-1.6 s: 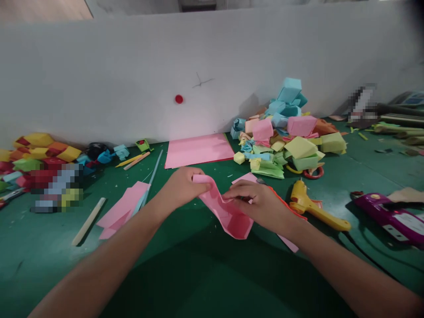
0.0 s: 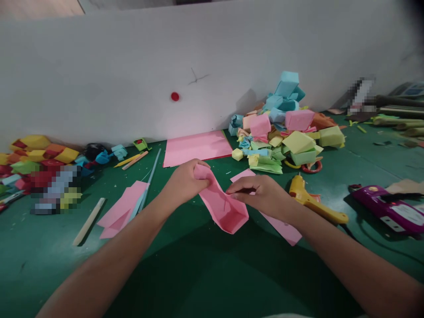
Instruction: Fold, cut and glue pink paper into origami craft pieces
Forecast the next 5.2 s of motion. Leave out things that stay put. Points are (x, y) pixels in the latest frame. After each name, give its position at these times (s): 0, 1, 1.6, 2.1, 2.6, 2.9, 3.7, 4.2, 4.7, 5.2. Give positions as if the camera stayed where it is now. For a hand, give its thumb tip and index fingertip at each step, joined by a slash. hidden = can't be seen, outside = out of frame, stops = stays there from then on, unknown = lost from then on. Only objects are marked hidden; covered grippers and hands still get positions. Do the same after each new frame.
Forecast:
pink origami paper box: (223, 204) (224, 201) (234, 206) (236, 214) (236, 213) (238, 214) (237, 215) (237, 216) (238, 206) (239, 206)
left hand: (207, 182)/(209, 170) (212, 185)/(209, 189) (227, 192)/(218, 197) (223, 196)/(221, 198) (224, 197)/(221, 198) (225, 200)/(222, 202) (226, 199)/(211, 209) (225, 200)/(210, 208) (220, 203)/(201, 212) (225, 189)/(211, 201)
right hand: (234, 194)/(226, 195) (234, 192)/(223, 193) (232, 192)/(232, 178) (235, 198)/(235, 202) (238, 196)/(240, 204) (239, 197)/(238, 201) (238, 197)/(237, 201) (238, 197)/(240, 204) (241, 191)/(245, 197) (243, 192)/(250, 198)

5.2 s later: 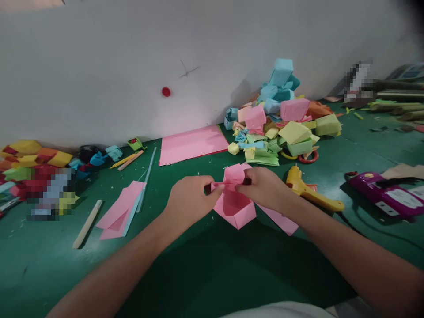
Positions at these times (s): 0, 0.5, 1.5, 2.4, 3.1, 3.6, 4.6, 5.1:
pink origami paper box: (235, 201) (237, 202) (233, 203) (234, 209) (231, 212) (230, 215) (229, 216) (229, 221)
left hand: (220, 185)/(206, 197) (231, 193)/(213, 204) (220, 177)/(207, 193) (223, 200)/(220, 213) (222, 204)/(221, 198) (218, 206)/(221, 208) (217, 206)/(212, 214) (219, 204)/(209, 209)
right hand: (238, 186)/(246, 192) (241, 189)/(248, 192) (238, 187)/(246, 192) (240, 196)/(241, 198) (237, 206)/(231, 202) (236, 202)/(231, 203) (239, 205)/(237, 206) (237, 204)/(237, 210)

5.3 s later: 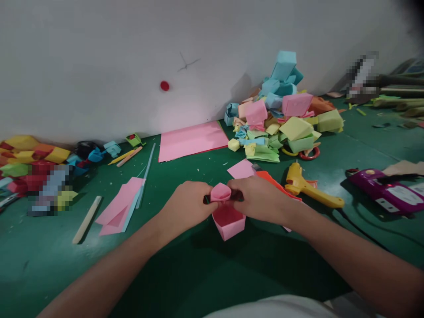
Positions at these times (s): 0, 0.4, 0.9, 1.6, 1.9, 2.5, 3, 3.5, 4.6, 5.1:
pink origami paper box: (228, 216) (229, 218) (225, 219) (227, 223) (231, 224) (230, 229) (228, 233) (225, 228) (222, 244) (223, 234)
left hand: (217, 201)/(206, 208) (213, 202)/(202, 212) (217, 205)/(216, 205) (219, 208)/(223, 209) (222, 210)/(222, 206) (211, 214)/(212, 223) (210, 220)/(209, 228) (209, 210)/(209, 218) (217, 213)/(233, 213) (206, 209)/(224, 214)
right hand: (234, 200)/(237, 202) (231, 201)/(237, 206) (237, 203)/(235, 201) (240, 206)/(234, 206) (237, 208)/(231, 204) (239, 212)/(232, 214) (233, 214)/(233, 219) (229, 209)/(229, 212) (222, 241)/(200, 204) (226, 227)/(202, 207)

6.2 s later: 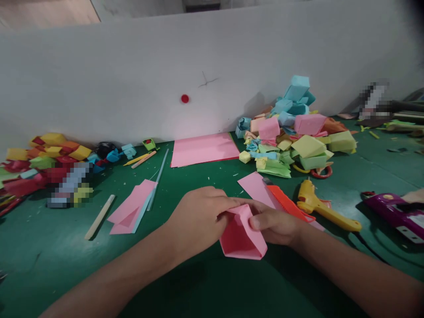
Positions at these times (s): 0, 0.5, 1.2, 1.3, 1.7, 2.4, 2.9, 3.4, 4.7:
pink origami paper box: (242, 234) (239, 244) (241, 253) (242, 252) (245, 235) (250, 229) (250, 229) (134, 203) hidden
left hand: (223, 208)/(243, 210) (216, 219)/(225, 230) (231, 222)/(248, 222) (234, 218)/(247, 222) (233, 220)/(248, 202) (244, 234)/(244, 212) (246, 256)/(242, 221) (136, 208)/(135, 198) unknown
right hand: (252, 226)/(222, 210) (249, 241)/(219, 215) (246, 253)/(217, 212) (246, 253)/(218, 211) (255, 236)/(226, 206) (267, 231)/(228, 188) (266, 230)/(235, 195) (248, 235)/(229, 216) (250, 223)/(236, 212)

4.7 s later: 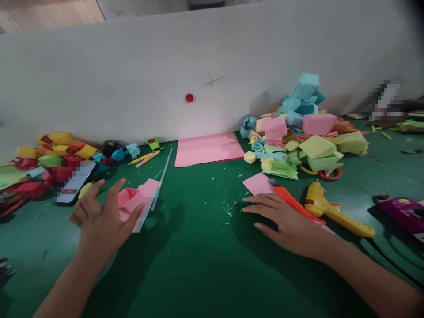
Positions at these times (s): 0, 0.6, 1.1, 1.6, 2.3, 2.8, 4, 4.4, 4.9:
large pink paper sheet: (208, 148) (208, 148) (209, 147) (209, 146) (207, 219) (211, 219) (217, 211) (220, 211) (196, 176)
right hand: (256, 225)/(242, 213) (256, 224)/(242, 209) (256, 222)/(242, 209) (256, 222)/(242, 209) (257, 224)/(241, 206) (257, 222)/(244, 196) (259, 216)/(244, 209) (258, 204)/(246, 203) (237, 197)/(223, 185)

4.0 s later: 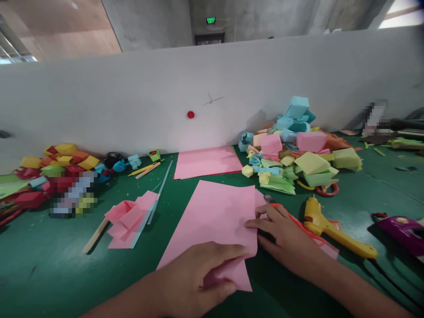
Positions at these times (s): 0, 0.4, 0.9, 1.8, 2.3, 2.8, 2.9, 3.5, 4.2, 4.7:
large pink paper sheet: (213, 229) (217, 230) (200, 199) (202, 195) (211, 196) (204, 205) (205, 208) (210, 209) (207, 201) (208, 202)
left hand: (233, 290)/(251, 250) outside/(256, 256) (199, 239)/(215, 221) (224, 254)/(226, 232) (198, 258)/(217, 232) (177, 209)/(176, 217) (176, 203)/(176, 207) (206, 239)/(214, 224) (205, 237)/(214, 224) (203, 236)/(216, 224)
right hand: (258, 233)/(243, 225) (257, 221)/(244, 219) (235, 213)/(221, 200) (238, 238)/(227, 238) (248, 229)/(240, 236) (250, 204)/(253, 219) (245, 204)/(250, 218) (244, 205)/(240, 193) (227, 234)/(217, 222) (228, 233)/(218, 211)

